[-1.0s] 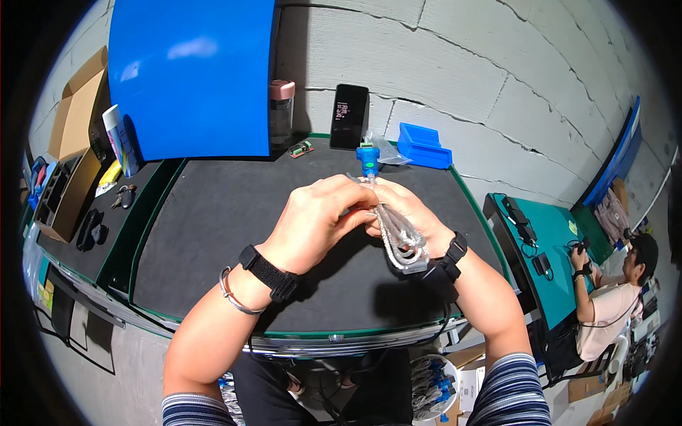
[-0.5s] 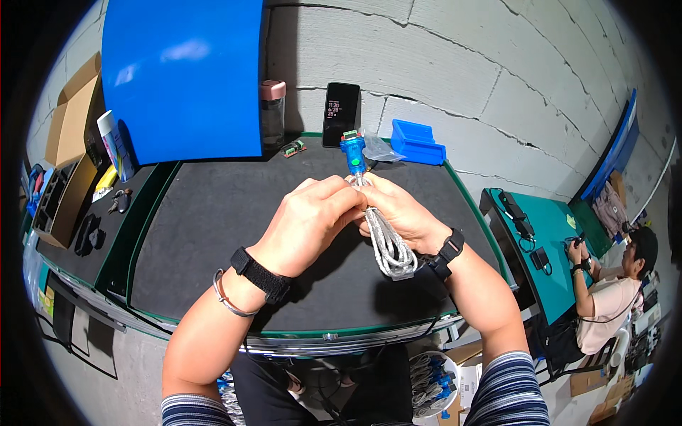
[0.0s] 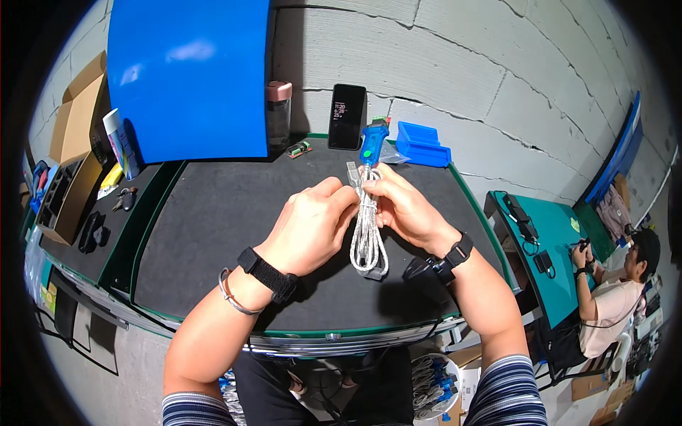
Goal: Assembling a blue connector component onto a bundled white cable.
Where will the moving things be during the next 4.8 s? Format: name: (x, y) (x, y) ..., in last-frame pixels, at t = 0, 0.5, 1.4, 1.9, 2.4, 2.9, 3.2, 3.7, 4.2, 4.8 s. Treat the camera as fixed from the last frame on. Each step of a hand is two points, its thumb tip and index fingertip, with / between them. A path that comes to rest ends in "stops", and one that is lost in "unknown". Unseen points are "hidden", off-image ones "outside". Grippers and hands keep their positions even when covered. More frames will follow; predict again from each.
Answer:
bundled white cable with blue connector: (368, 204) (363, 182) (351, 182) (349, 176) (359, 173) (353, 198) (348, 202) (375, 175) (379, 170) (381, 173)
left hand: (353, 208)/(352, 202) (346, 197)/(341, 193) (338, 188)/(334, 184) (342, 194)/(348, 195) (332, 160)/(347, 172) (354, 192)/(357, 174) (352, 185)/(352, 180) (354, 186)/(370, 206) (337, 163)/(361, 207) (338, 167)/(359, 197)
right hand: (371, 174)/(362, 179) (360, 193)/(362, 155) (357, 194)/(348, 184) (359, 197)/(353, 173) (364, 181)/(353, 181) (366, 184)/(336, 190) (359, 191)/(330, 193) (388, 155)/(372, 157) (388, 158)/(373, 160) (388, 155)/(381, 160)

